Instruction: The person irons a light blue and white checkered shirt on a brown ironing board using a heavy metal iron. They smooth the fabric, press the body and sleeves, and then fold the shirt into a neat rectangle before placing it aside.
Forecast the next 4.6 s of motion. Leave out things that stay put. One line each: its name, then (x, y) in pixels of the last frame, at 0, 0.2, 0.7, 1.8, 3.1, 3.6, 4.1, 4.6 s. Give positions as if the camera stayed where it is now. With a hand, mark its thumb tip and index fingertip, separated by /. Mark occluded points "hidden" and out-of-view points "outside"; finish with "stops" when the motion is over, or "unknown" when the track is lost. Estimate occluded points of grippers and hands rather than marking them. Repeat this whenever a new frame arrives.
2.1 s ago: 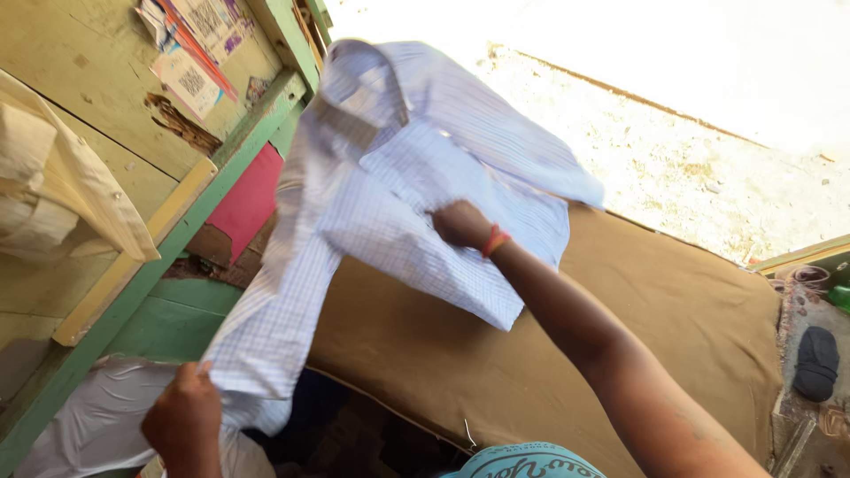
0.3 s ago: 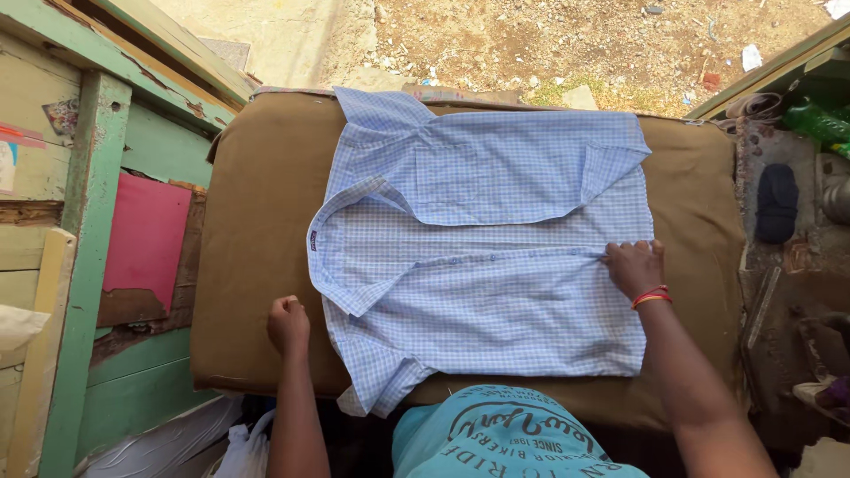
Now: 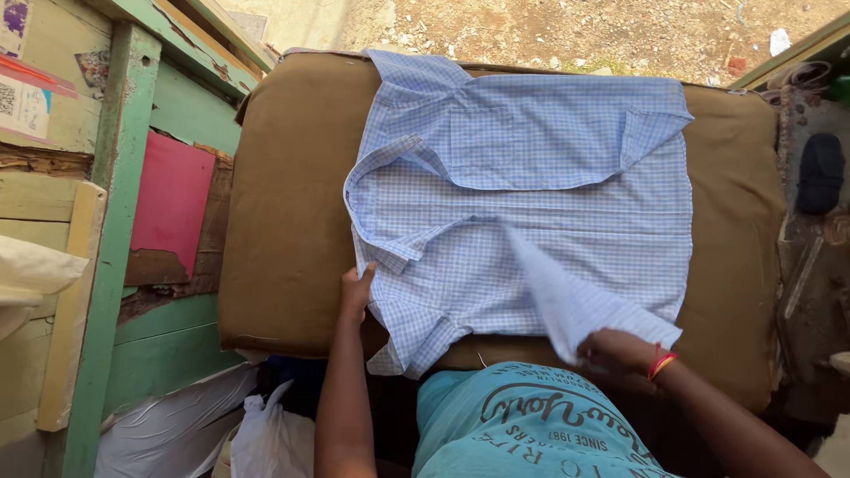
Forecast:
light blue checkered shirt: (511, 212) (522, 224) (516, 222) (537, 209) (525, 184) (505, 175) (525, 199) (525, 199)
heavy metal iron: (817, 299) (817, 299) (817, 299) (817, 299) (415, 211) (341, 171) (403, 183) (617, 193)
left hand: (374, 259)/(378, 272) (362, 265)/(360, 278) (374, 287)/(369, 298) (709, 343)/(718, 313) (347, 187)/(341, 191) (345, 183)/(345, 191) (272, 278)/(254, 272) (428, 384)/(420, 378)
right hand: (593, 357)/(578, 354) (620, 393)/(631, 403) (674, 321)/(670, 341) (796, 166)/(797, 156) (430, 218)/(425, 175) (377, 140)/(388, 118) (423, 170)/(427, 137) (630, 161)/(639, 133)

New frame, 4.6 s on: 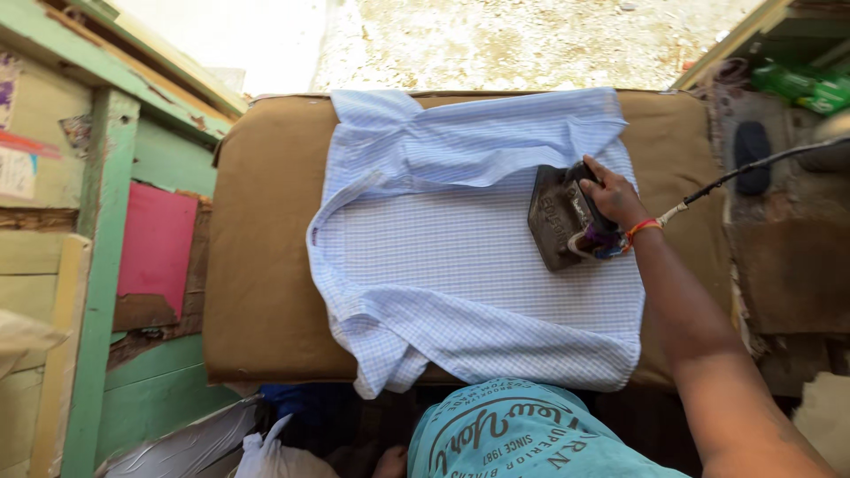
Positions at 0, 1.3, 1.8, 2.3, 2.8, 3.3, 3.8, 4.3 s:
light blue checkered shirt: (471, 239) (471, 239) (471, 239) (484, 243) (472, 219) (470, 212) (481, 209) (487, 202)
heavy metal iron: (568, 216) (706, 275) (836, 271) (807, 274) stops
left hand: (421, 426)/(414, 420) (473, 406)/(459, 407) (299, 356)/(289, 355) (344, 272)/(324, 244) (367, 228)/(355, 225) (360, 213)/(346, 219) (453, 331)/(459, 321) (449, 329)/(449, 329)
right hand: (581, 182)/(585, 155) (721, 261)/(713, 230) (831, 260)/(835, 240) (581, 399)/(580, 391) (641, 225)/(642, 228) (628, 170)/(634, 179) (654, 283)/(652, 298) (646, 314)/(652, 326)

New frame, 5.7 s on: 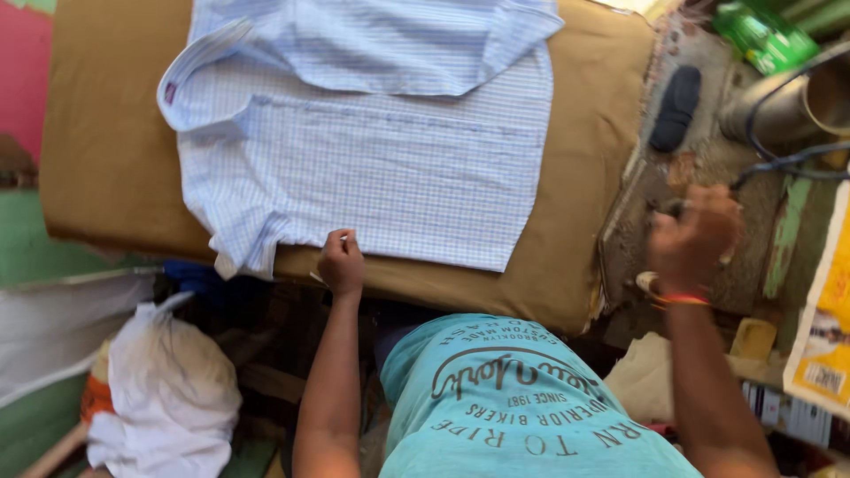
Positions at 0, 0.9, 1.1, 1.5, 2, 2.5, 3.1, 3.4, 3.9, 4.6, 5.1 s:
light blue checkered shirt: (365, 119) (380, 103) (389, 101) (402, 106) (407, 113) (422, 115) (423, 121) (425, 132) (419, 107) (375, 129) (375, 129)
heavy metal iron: (664, 246) (490, 232) (482, 231) (417, 235) (347, 208) (325, 187) (275, 176) (258, 171) (245, 149) (237, 161) (273, 176)
left hand: (352, 231)/(346, 228) (305, 232)/(310, 241) (306, 230)/(311, 238) (316, 230)/(321, 238) (262, 212)/(261, 221) (245, 193)/(235, 204) (245, 123)/(227, 129) (244, 128)/(226, 128) (240, 203)/(240, 217) (197, 172)/(182, 159) (263, 179)/(260, 168)
right hand: (654, 219)/(689, 198) (471, 236)/(495, 223) (460, 236)/(486, 221) (385, 242)/(413, 229) (311, 195)/(340, 197) (285, 191)/(316, 175) (227, 190)/(259, 172) (203, 179)/(237, 163) (196, 155)/(229, 137) (367, 177)/(372, 144) (485, 193)/(511, 162)

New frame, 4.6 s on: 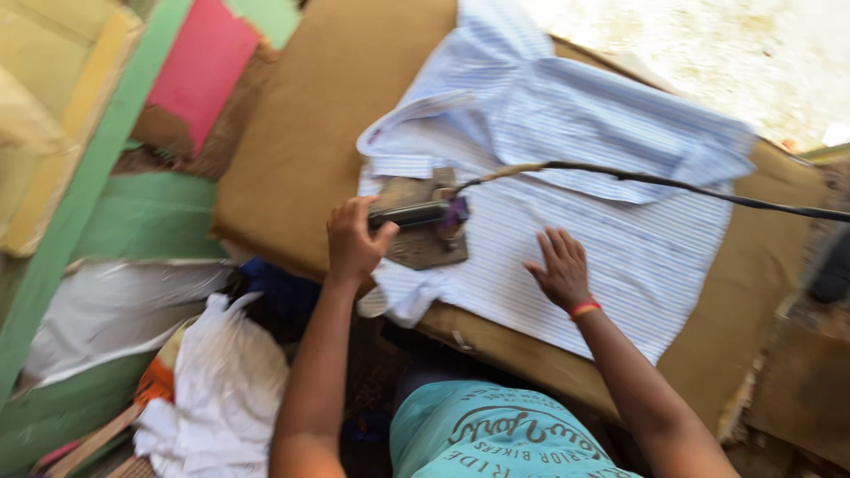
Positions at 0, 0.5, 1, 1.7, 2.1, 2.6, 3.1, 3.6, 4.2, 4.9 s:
heavy metal iron: (414, 223) (451, 240) (619, 294) (769, 326) (736, 330) (661, 381) (565, 377) (481, 315) (535, 304) (702, 364)
left hand: (384, 230)/(374, 215) (439, 247)/(436, 235) (608, 305)/(604, 297) (735, 375)/(758, 353) (613, 462)/(658, 429) (563, 418)/(583, 399) (439, 347)/(444, 316) (425, 374)/(424, 368) (460, 340)/(447, 340) (527, 256)/(525, 220)
right hand: (533, 263)/(546, 232) (635, 298)/(666, 273) (670, 306)/(687, 281) (761, 318)/(770, 292) (733, 319)/(728, 317) (664, 388)/(671, 382) (575, 387)/(582, 375) (466, 300)/(478, 259) (520, 282)/(534, 251) (702, 344)/(730, 324)

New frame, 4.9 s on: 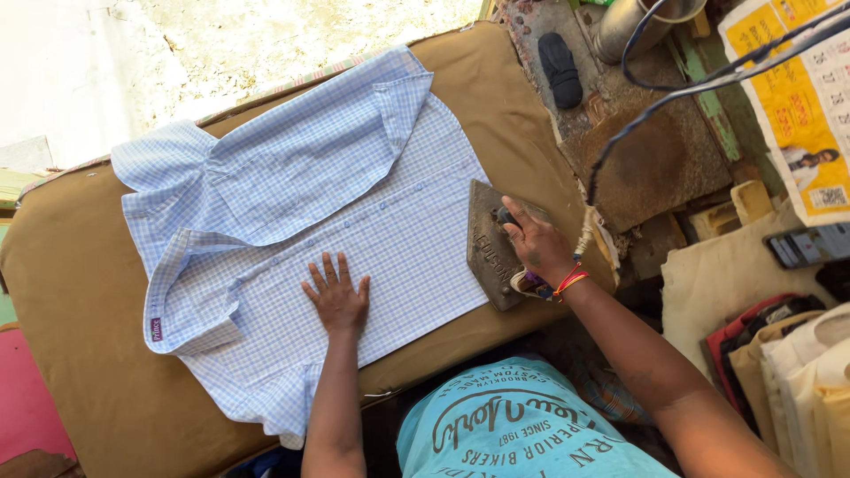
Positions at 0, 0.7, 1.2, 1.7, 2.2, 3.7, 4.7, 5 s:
light blue checkered shirt: (312, 239) (312, 239) (312, 239) (312, 239) (308, 260) (322, 322) (322, 313) (338, 299)
heavy metal iron: (511, 246) (482, 181) (566, 185) (609, 182) stops
left hand: (367, 276)/(339, 254) (352, 383)/(326, 382) outside (182, 441)/(192, 453) (167, 376)/(175, 388) (179, 382)/(182, 381) (228, 281)/(231, 273) (249, 247)/(248, 249)
right hand: (507, 225)/(506, 194) (483, 155)/(472, 130) (575, 157)/(562, 134) (558, 173)/(564, 171) (486, 227)/(494, 236) (399, 242)/(406, 214) (421, 188)/(421, 169) (405, 159)/(403, 146)

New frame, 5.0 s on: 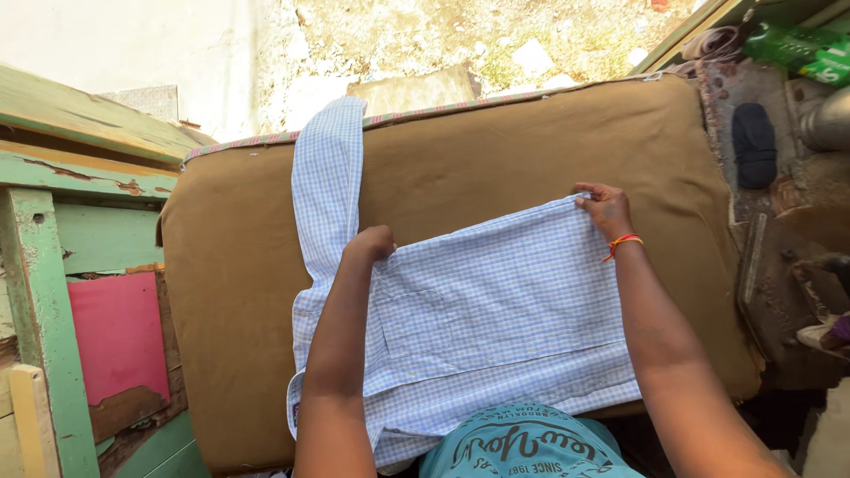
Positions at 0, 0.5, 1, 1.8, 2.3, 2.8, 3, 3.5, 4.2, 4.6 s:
light blue checkered shirt: (471, 325) (469, 321) (468, 319) (463, 312) (453, 312) (453, 312) (453, 312) (453, 312) (453, 312) (473, 324)
heavy metal iron: (804, 292) (804, 292) (804, 292) (804, 292) (804, 292) (804, 292) (804, 292) (773, 274) (475, 303) (430, 293)
left hand: (396, 248)/(392, 249) (380, 257)/(378, 251) (427, 273)/(416, 250) (456, 295)/(438, 264) (482, 335)/(459, 300) (483, 338)/(453, 302) (484, 340)/(455, 304) (496, 341)/(466, 304) (449, 373)/(419, 341) (320, 337)/(306, 337)
right hand: (577, 202)/(577, 189) (567, 184)/(574, 189) (485, 296)/(479, 255) (628, 267)/(644, 280) (481, 322)/(483, 292) (608, 281)/(621, 248) (692, 267)/(719, 236) (768, 277)/(784, 261) (452, 318)/(477, 291) (429, 334)/(434, 296)

